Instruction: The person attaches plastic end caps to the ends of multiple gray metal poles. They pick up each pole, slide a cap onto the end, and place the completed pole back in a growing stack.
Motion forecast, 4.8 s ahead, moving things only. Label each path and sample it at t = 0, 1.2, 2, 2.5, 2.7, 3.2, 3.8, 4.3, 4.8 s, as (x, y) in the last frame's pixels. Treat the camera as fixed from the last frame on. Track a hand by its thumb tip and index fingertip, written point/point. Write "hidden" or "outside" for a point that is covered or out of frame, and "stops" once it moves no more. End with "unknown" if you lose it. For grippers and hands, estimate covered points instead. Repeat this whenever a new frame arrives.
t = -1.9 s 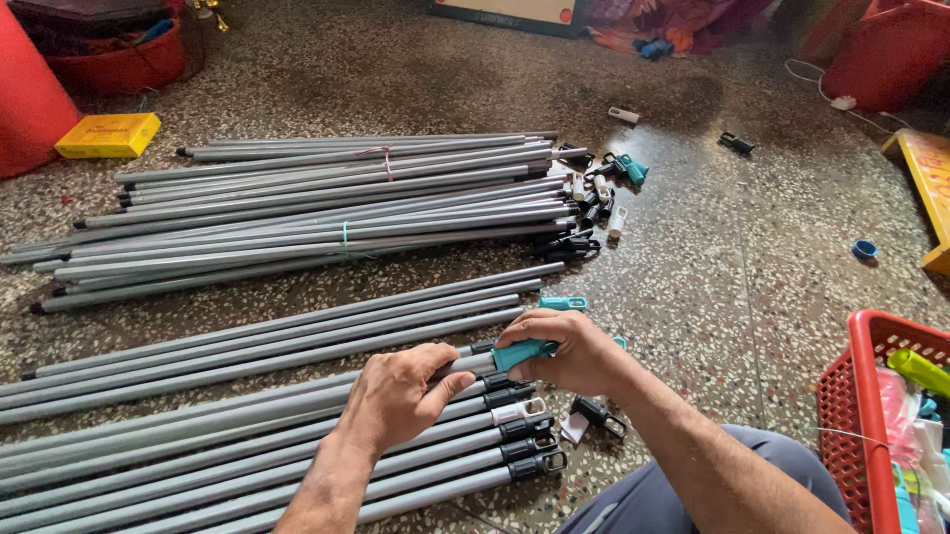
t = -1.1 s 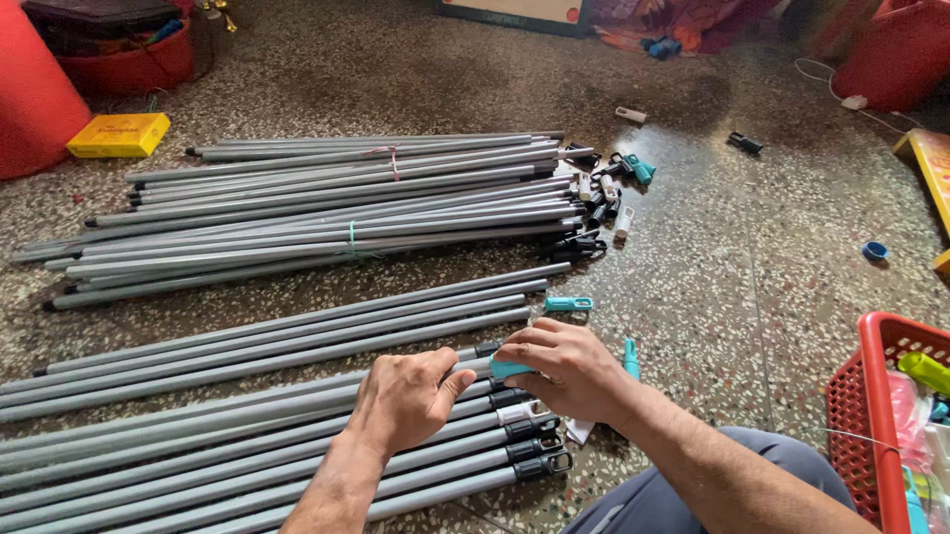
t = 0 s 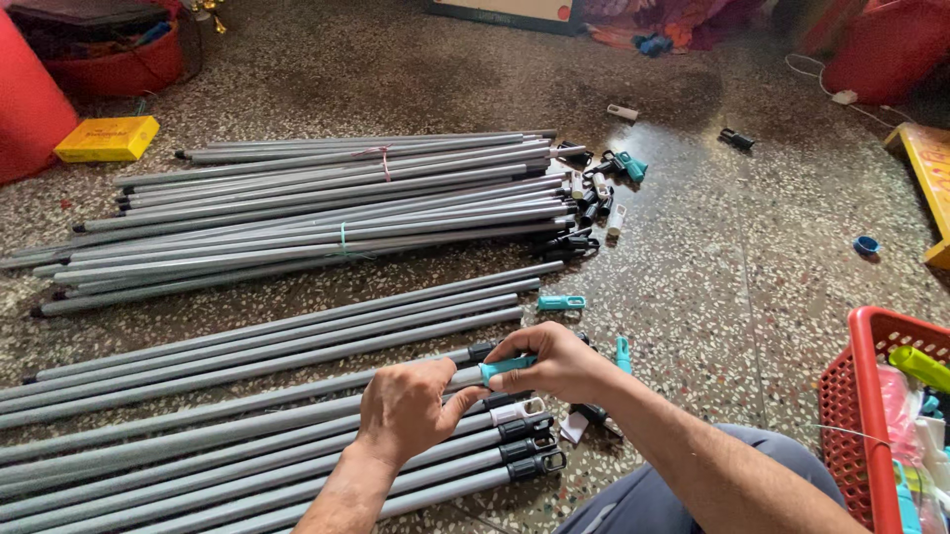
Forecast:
gray metal pole: (249, 427) (235, 432) (231, 427) (231, 436) (233, 440) (232, 443) (235, 439) (222, 432) (225, 440)
teal plastic end cap: (508, 366) (499, 385) (510, 357) (514, 364) (508, 367) (520, 371) (524, 383) (513, 366) (507, 370)
left hand: (486, 389)/(440, 394) (479, 404)/(446, 397) (454, 385)/(407, 401) (464, 391)/(412, 398) (468, 392)/(417, 406) (467, 406)/(415, 419) (478, 409)/(422, 416) (464, 391)/(427, 389) (466, 391)/(421, 402)
right hand: (492, 383)/(485, 365) (496, 364)/(515, 376) (504, 372)/(502, 341) (504, 364)/(509, 356) (505, 363)/(515, 368) (494, 387)/(506, 379) (494, 370)/(504, 384) (495, 354)/(503, 354) (506, 371)/(514, 363)

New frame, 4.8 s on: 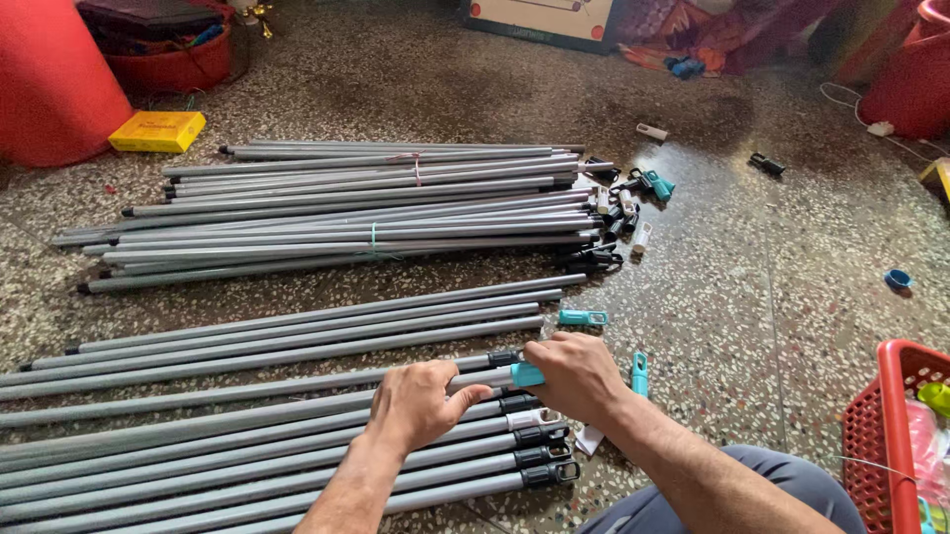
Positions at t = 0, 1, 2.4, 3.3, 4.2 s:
gray metal pole: (260, 417) (273, 412) (358, 399) stops
gray metal pole: (272, 360) (272, 360) (272, 360) (313, 341) (319, 370)
left hand: (491, 390)/(446, 397) (485, 388)/(451, 388) (448, 368)/(437, 350) (458, 351)/(447, 327) (474, 350)/(439, 347)
right hand: (530, 374)/(538, 367) (535, 390)/(531, 363) (538, 344)/(540, 323) (530, 321)/(525, 317) (507, 331)/(498, 324)

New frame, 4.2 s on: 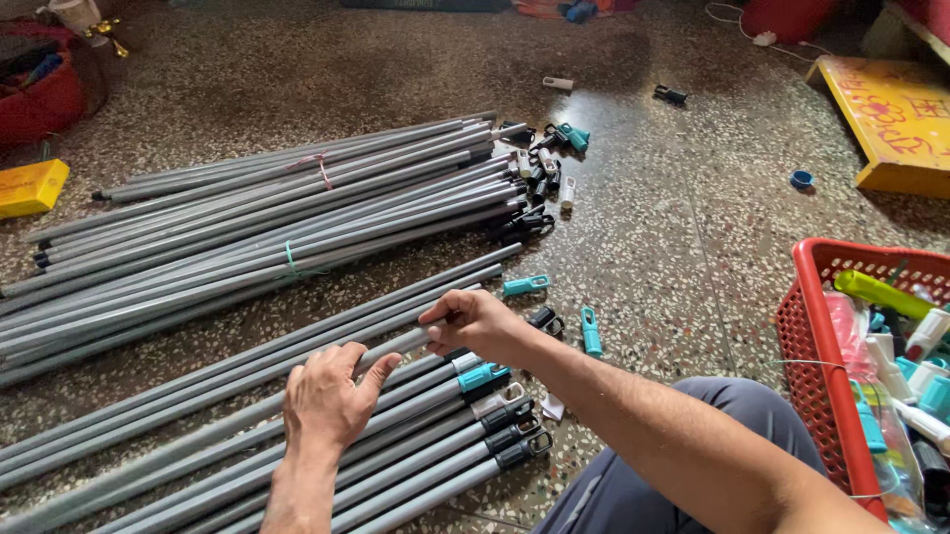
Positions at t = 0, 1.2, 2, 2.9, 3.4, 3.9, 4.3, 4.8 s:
gray metal pole: (223, 432) (212, 447) (212, 448) (195, 462) (189, 476) (185, 471) (189, 485) (177, 469)
black plastic end cap: hidden (573, 388) (477, 334) (447, 352) (461, 356) (450, 366) (453, 375) (445, 342)
left hand: (400, 360)/(366, 364) (398, 361)/(381, 358) (410, 365)/(392, 359) (418, 368)/(401, 357) (425, 382)/(404, 368) (427, 387)/(406, 387) (440, 399)/(414, 389) (393, 387)/(362, 396)
right hand: (433, 330)/(424, 324) (570, 392)/(572, 374) (473, 353)/(474, 324) (451, 366)/(446, 336) (453, 376)/(451, 351) (452, 389)/(449, 358) (449, 383)/(455, 369) (459, 353)/(447, 324)

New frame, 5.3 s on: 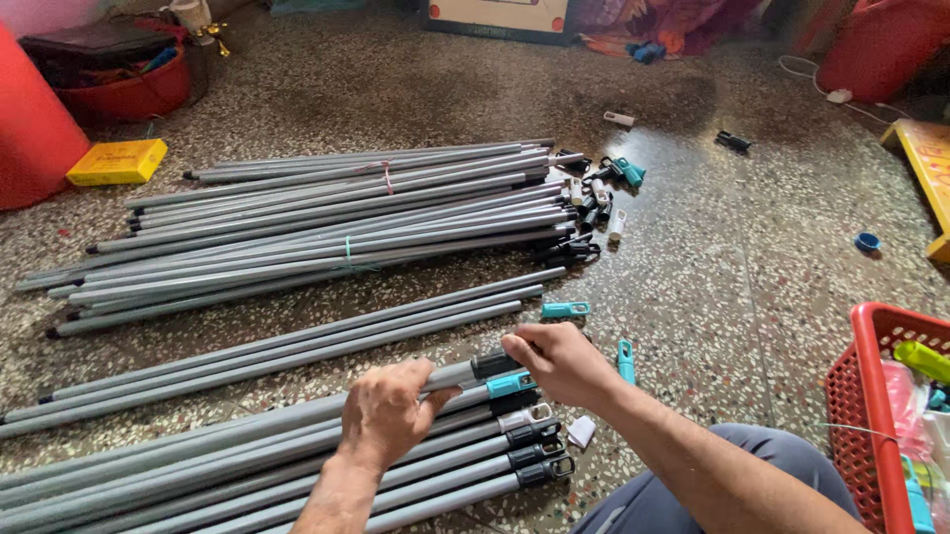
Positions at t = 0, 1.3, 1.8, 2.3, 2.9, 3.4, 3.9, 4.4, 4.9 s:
gray metal pole: (240, 430) (254, 440) (254, 434) (250, 451) (241, 448) (239, 451) (242, 446) (238, 447) (236, 437)
black plastic end cap: (497, 363) (501, 376) (490, 370) (498, 395) (492, 383) (500, 384) (488, 386) (491, 389) (495, 369)
left hand: (457, 391)/(428, 387) (477, 398)/(450, 394) (467, 393)/(439, 391) (461, 418)/(444, 411) (467, 407)/(446, 403) (447, 406)/(443, 403) (441, 404)/(441, 403) (450, 405)/(444, 403) (462, 395)/(434, 390)
right hand: (507, 340)/(525, 362) (501, 353)/(512, 378) (487, 392)/(493, 355) (485, 378)/(519, 394) (482, 381)/(496, 372) (481, 398)/(508, 385) (473, 387)/(506, 392) (475, 382)/(514, 398) (500, 370)/(493, 356)

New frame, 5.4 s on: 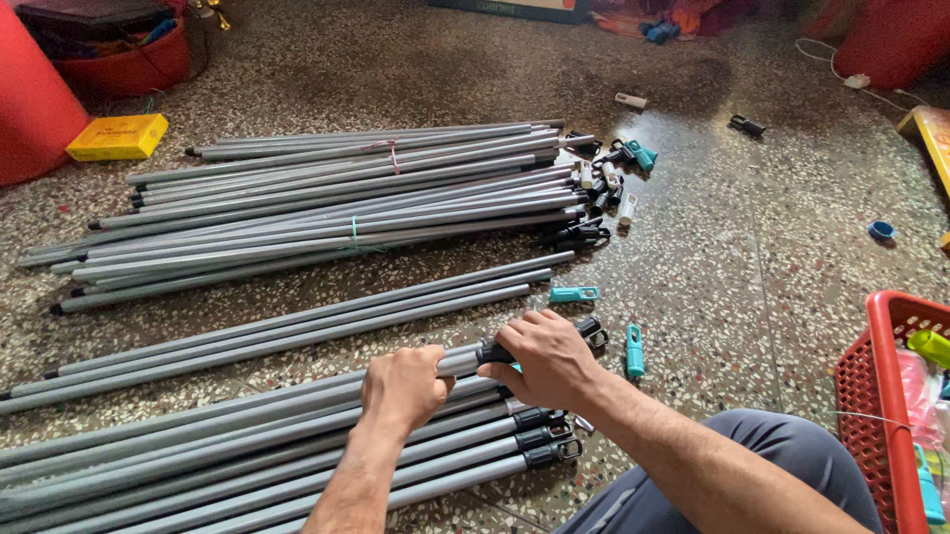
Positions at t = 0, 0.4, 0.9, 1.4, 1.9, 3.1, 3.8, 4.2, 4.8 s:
black plastic end cap: (496, 352) (502, 361) (514, 370) (513, 359) (514, 355) (510, 354) (502, 339) stops
left hand: (446, 376)/(439, 373) (442, 375)/(438, 384) (450, 389)/(448, 390) (436, 388)/(438, 373) (399, 392)/(406, 373) (426, 385)/(380, 363) (408, 373)/(363, 355) stops
right hand: (482, 372)/(514, 349) (477, 376)/(516, 361) (490, 379)/(519, 372) (501, 370)/(514, 357) (506, 361)/(514, 350) (516, 345)/(512, 339) (509, 343)/(506, 323) (510, 345)/(504, 321) (501, 333)/(508, 307)

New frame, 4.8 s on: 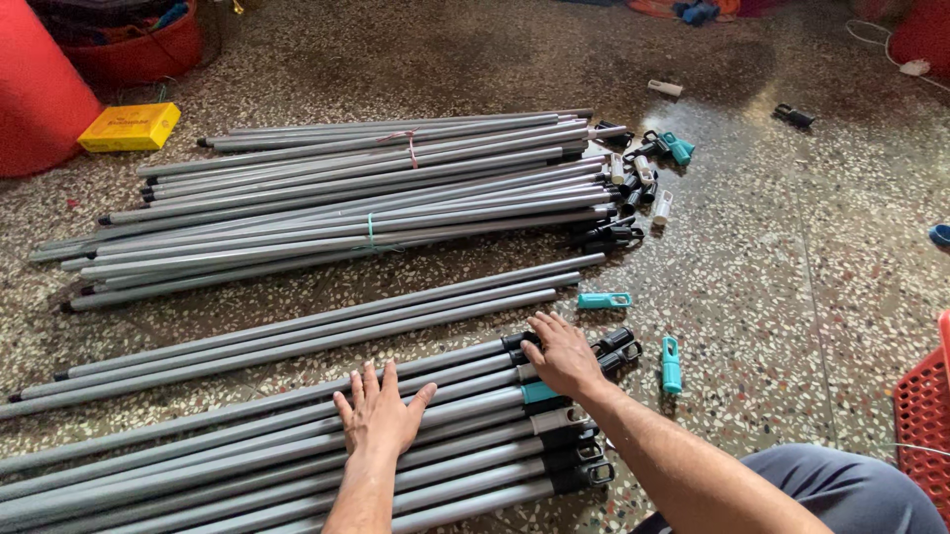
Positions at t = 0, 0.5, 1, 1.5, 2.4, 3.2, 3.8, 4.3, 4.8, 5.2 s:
gray metal pole: (278, 353) (268, 352) (269, 362) (260, 384) (238, 420) (239, 428) (254, 421) (248, 419) stops
black plastic end cap: (615, 343) (615, 343) (615, 343) (615, 343) (615, 343) (615, 343) (615, 343) (592, 358) (587, 348) (543, 370)
left hand: (431, 386)/(385, 360) (447, 372)/(399, 339) (453, 371)/(417, 327) (432, 369)/(430, 342) (435, 388)/(423, 361) (482, 396)/(478, 369) (485, 396)/(473, 369) stops
right hand: (526, 345)/(534, 316) (538, 319)/(542, 289) (549, 319)/(543, 314) (529, 333)/(517, 340) (531, 369)/(522, 347) (522, 386)/(515, 361) (527, 392)/(523, 376) (620, 368)/(601, 361) (579, 370)/(592, 345) (532, 399)/(533, 366)

